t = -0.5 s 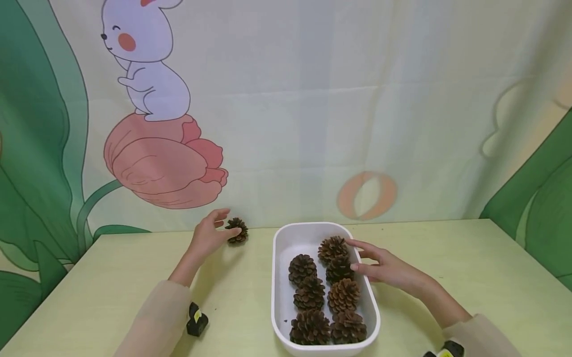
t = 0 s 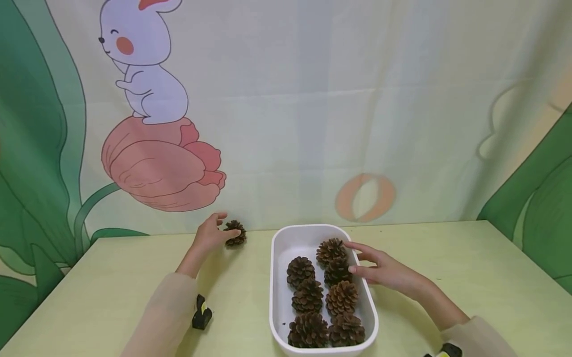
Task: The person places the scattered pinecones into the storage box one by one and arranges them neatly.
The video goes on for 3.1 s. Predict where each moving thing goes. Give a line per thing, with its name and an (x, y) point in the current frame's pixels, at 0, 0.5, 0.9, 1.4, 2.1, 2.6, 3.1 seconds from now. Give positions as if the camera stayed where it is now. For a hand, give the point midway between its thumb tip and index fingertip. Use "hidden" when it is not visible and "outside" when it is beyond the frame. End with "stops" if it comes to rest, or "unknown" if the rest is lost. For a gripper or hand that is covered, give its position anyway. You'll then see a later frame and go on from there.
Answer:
small dark brown pinecone: (235, 233) (235, 233) (235, 231) (245, 229) (266, 225) (287, 229) (296, 240)
left hand: (237, 219) (239, 225) (240, 223) (250, 220) (269, 217) (288, 222) (297, 232)

